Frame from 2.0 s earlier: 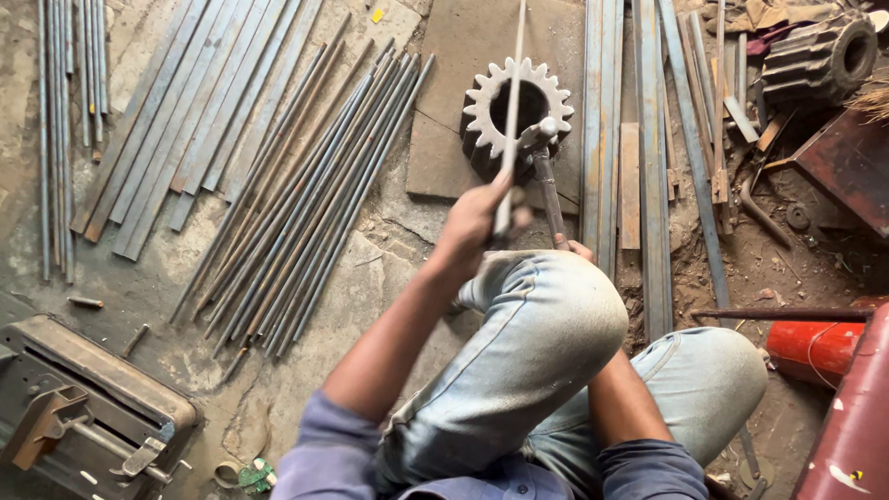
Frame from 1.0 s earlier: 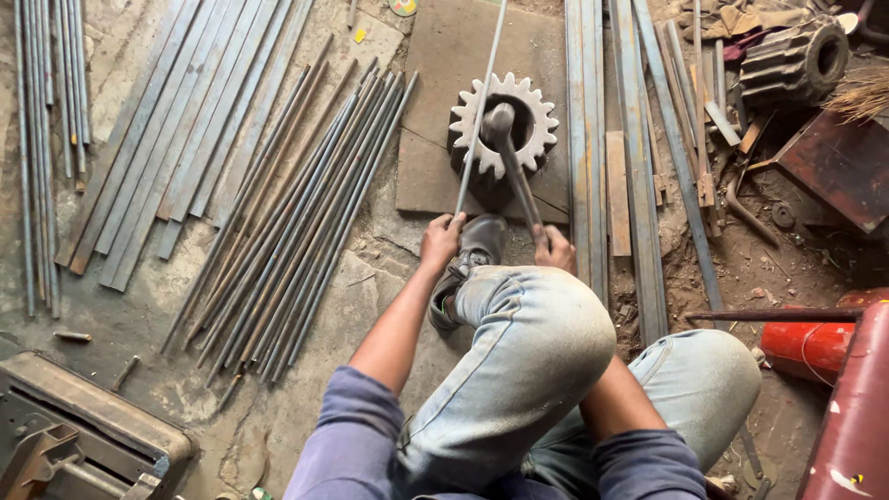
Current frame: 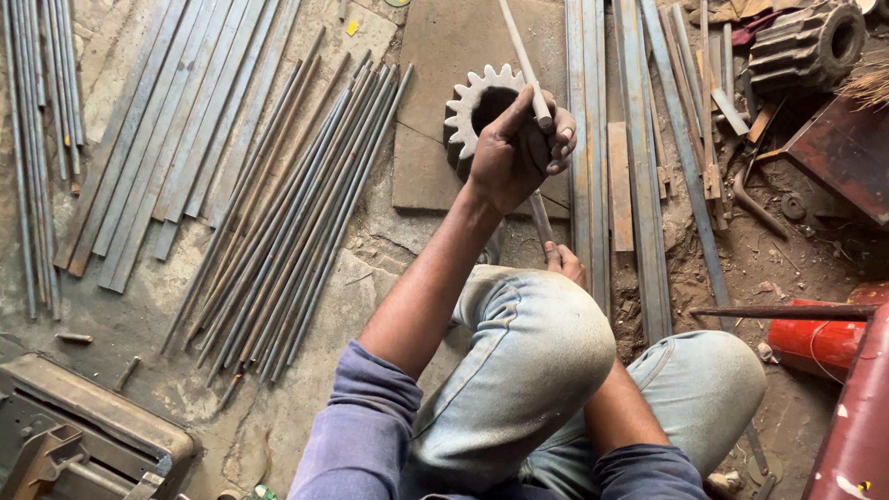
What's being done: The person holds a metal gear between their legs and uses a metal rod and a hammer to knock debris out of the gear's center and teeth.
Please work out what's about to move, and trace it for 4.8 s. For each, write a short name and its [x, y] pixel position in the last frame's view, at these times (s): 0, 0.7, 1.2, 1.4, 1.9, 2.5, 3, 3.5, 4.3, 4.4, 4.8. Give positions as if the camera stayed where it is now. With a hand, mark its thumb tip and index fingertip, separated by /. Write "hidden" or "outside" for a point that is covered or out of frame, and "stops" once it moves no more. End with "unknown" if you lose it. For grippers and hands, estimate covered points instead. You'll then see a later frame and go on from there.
hammer: [538, 208] [562, 137] [514, 115] [523, 92] [528, 183] [520, 165] [517, 158] [554, 134] [541, 206] stops
thin metal rod: [522, 56] [465, 115] [449, 163] [435, 201] [447, 184] [504, 99] [501, 108] [468, 134] [386, 166] [330, 164] [91, 121]
left hand: [521, 87]/[550, 106] [436, 227]/[442, 243] [416, 290]/[422, 304] [405, 316]/[411, 332] [429, 278]/[435, 294] [530, 155]/[565, 155] [522, 152]/[547, 172] [441, 246]/[446, 260] [397, 284]/[391, 287] [353, 266]/[348, 271] [191, 190]/[164, 186]
right hand: [550, 242]/[551, 256] [568, 216]/[556, 224] [531, 176]/[526, 189] [535, 173]/[529, 183] [542, 231]/[545, 248] [538, 250]/[539, 261] [546, 245]/[540, 268] [562, 216]/[549, 222] [513, 218]/[520, 225] [510, 217]/[518, 225] [513, 225]/[519, 235]

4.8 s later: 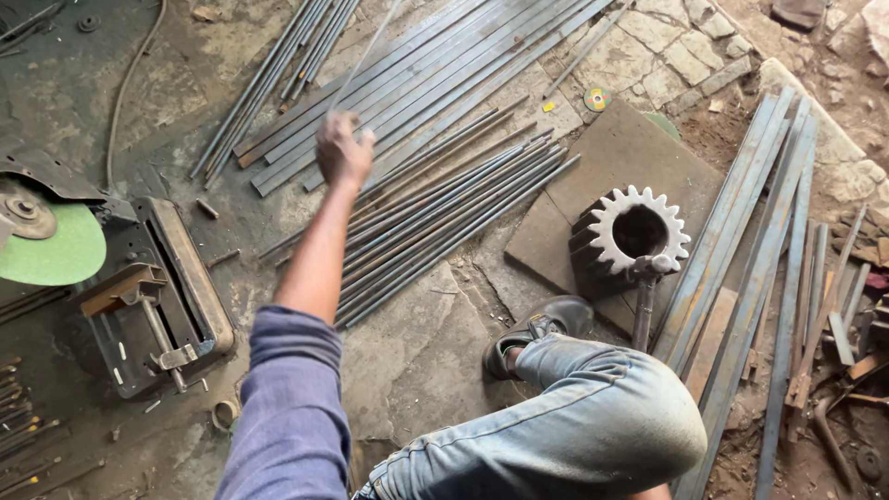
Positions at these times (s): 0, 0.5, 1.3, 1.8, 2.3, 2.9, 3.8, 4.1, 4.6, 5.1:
hammer: [645, 306] [640, 282] [631, 282] [632, 287] [633, 288] [632, 304] [633, 299] [629, 292] stops
thin metal rod: [364, 58] [323, 35] [323, 35] [323, 35] [323, 35] [323, 35] hidden hidden hidden hidden
thin metal rod: hidden hidden [467, 202] [473, 211] [595, 197] [761, 179] [669, 205] [650, 185] [659, 176] [650, 186]
left hand: [371, 139]/[355, 126] [391, 266]/[374, 246] [387, 271]/[375, 255] [410, 287]/[399, 281] [542, 261]/[546, 253] [729, 224]/[755, 236] [619, 255]/[617, 271] [555, 262]/[552, 276] [556, 253]/[550, 265] [549, 265]/[546, 268]
right hand: [606, 307]/[603, 319] [606, 319]/[602, 332] [626, 329]/[620, 345] [618, 330]/[613, 347] [621, 333]/[613, 349] [626, 330]/[615, 343] [610, 344]/[600, 352] stops

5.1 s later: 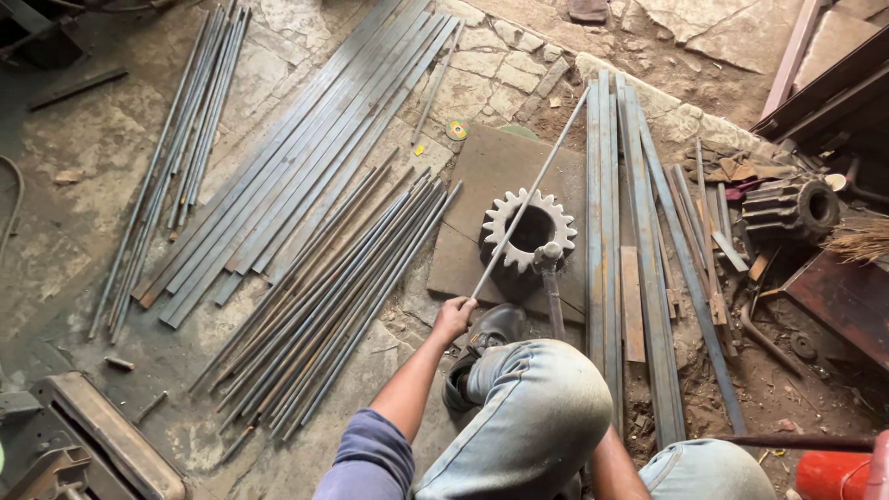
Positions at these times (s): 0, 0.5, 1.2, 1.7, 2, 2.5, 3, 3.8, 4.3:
hammer: [553, 294] [551, 308] [576, 347] [587, 342] [595, 302] [585, 319] [587, 340] [569, 317] [592, 294]
thin metal rod: [529, 197] [516, 243] [523, 240] [529, 219] [580, 161] [607, 193] [580, 213] [567, 172] [510, 203]
left hand: [476, 298]/[476, 302] [469, 307]/[472, 316] [466, 303]/[460, 306] [459, 284]/[467, 290] [521, 232]/[524, 252] [601, 238]/[597, 266] [572, 247]/[580, 271] [570, 201]/[586, 229] [463, 287]/[463, 302]
right hand: [557, 356]/[551, 360] [560, 359]/[554, 359] [557, 370]/[573, 359] [589, 353]/[601, 335] [596, 308]/[598, 294] [586, 318]/[589, 305] [598, 344]/[600, 330] [561, 365]/[545, 368] [600, 330]/[578, 344]

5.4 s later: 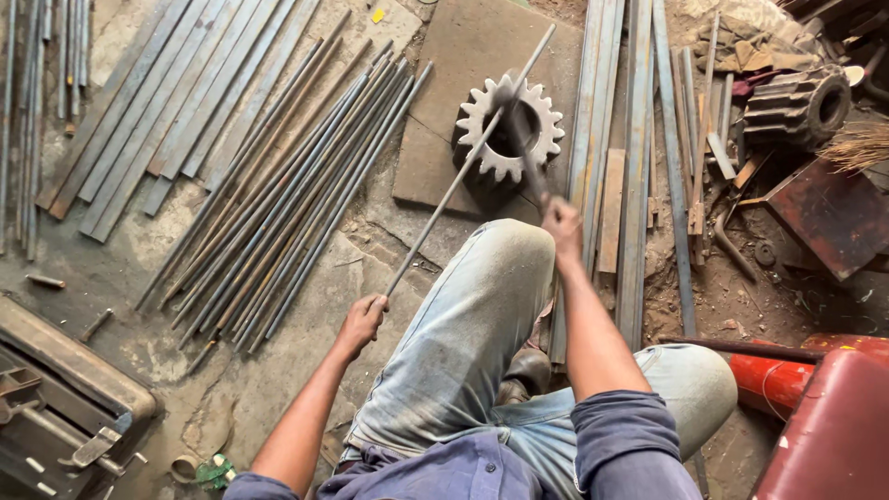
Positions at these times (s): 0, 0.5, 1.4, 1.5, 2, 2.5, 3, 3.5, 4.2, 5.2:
hammer: [525, 150] [534, 195] [536, 171] [535, 168] [581, 186] [527, 165] [558, 129] [546, 190] [533, 165] [585, 197]
thin metal rod: [465, 167] [497, 149] [569, 110] [558, 115] [483, 144] [503, 109] [452, 197] [454, 162] [546, 125] [495, 120]
left hand: [384, 298]/[386, 313] [458, 249]/[458, 265] [573, 169]/[605, 179] [560, 167]/[590, 182] [443, 234]/[444, 249] [444, 223]/[447, 238] [402, 294]/[405, 309] [425, 252]/[427, 262] [551, 184]/[575, 189] [435, 240]/[439, 254]
right hand: [552, 192]/[543, 205] [546, 260]/[551, 253] [545, 275]/[538, 276] [546, 274]/[540, 279] [587, 246]/[572, 267] [553, 204]/[551, 225] [566, 191]/[553, 211] [552, 265]/[553, 269] [546, 269]/[548, 274] [593, 255]/[573, 274]

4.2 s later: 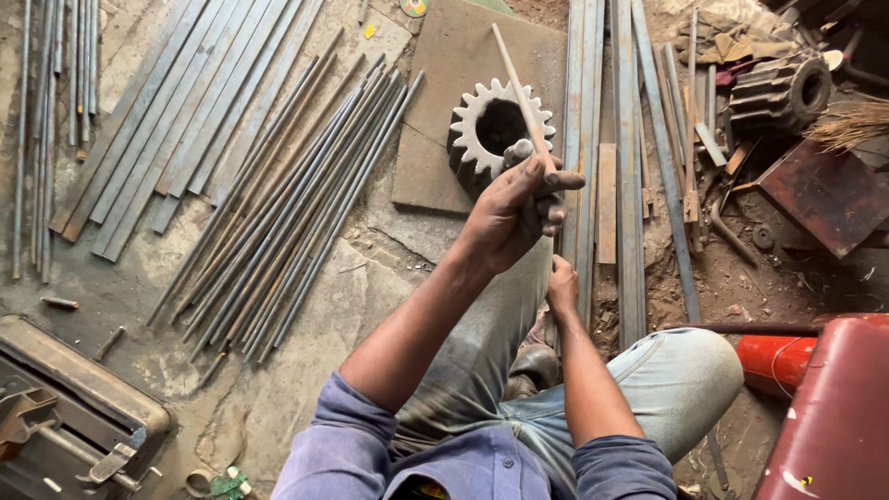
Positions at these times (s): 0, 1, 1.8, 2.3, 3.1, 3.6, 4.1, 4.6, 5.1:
hammer: [522, 157] [573, 184] [573, 84] [545, 130] [553, 194] [550, 190] [556, 181] [556, 196] [556, 198]
thin metal rod: [524, 104] [477, 107] [457, 136] [433, 210] hidden hidden hidden hidden outside
left hand: [532, 160]/[555, 164] [431, 235]/[436, 248] [402, 281]/[402, 297] [364, 352]/[359, 369] [183, 188]/[121, 174] [336, 250]/[310, 233] [305, 269]/[295, 260] [302, 273]/[298, 267] [316, 272]/[310, 265]
right hand: [540, 257]/[543, 263] [584, 238]/[567, 260] [582, 157]/[566, 177] [546, 180]/[550, 206] [554, 238]/[559, 262] [554, 233]/[560, 256] [559, 233]/[560, 254] [559, 241]/[567, 261] [558, 237]/[566, 264]

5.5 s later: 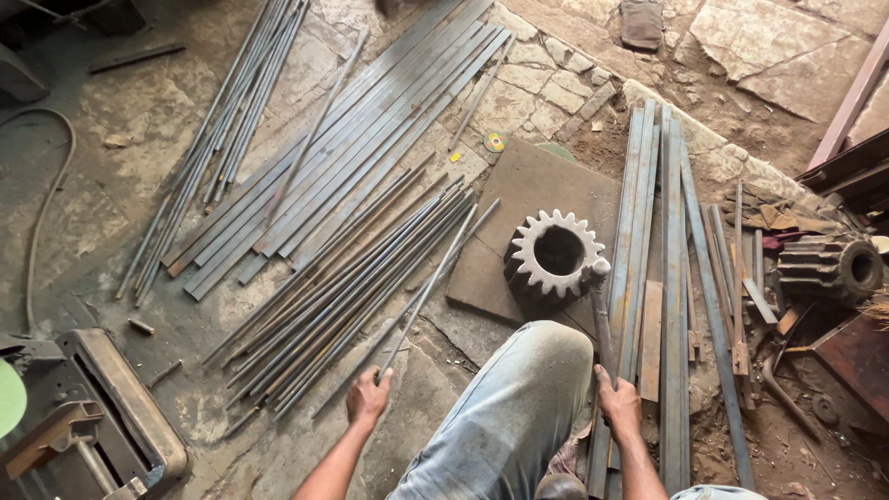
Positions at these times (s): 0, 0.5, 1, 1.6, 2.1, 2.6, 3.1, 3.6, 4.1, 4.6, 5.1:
hammer: [601, 322] [599, 326] [596, 325] [595, 328] [596, 349] [599, 353] [621, 305] [608, 276] [639, 250] [584, 313] [582, 287]
thin metal rod: [428, 292] [500, 274] [566, 252] [594, 257] [617, 232] [613, 228] [547, 234] [566, 238] [533, 269] [536, 274] [623, 253]
left hand: [391, 369]/[381, 369] [473, 336]/[478, 305] [545, 309]/[559, 299] [590, 324]/[583, 282] [610, 272]/[634, 279] [613, 257]/[624, 285] [487, 329]/[488, 340] [503, 324]/[497, 324] [453, 386]/[446, 382] [463, 379]/[458, 384] [618, 289]/[637, 308]
right hand: [597, 364]/[604, 393] [594, 365]/[602, 390] [590, 364]/[598, 387] [589, 367]/[592, 384] [588, 366]/[592, 385] [595, 373]/[593, 393] [631, 367]/[611, 386] [610, 327]/[603, 339] [624, 312]/[609, 320] [596, 374]/[593, 381] [596, 376]/[592, 383]

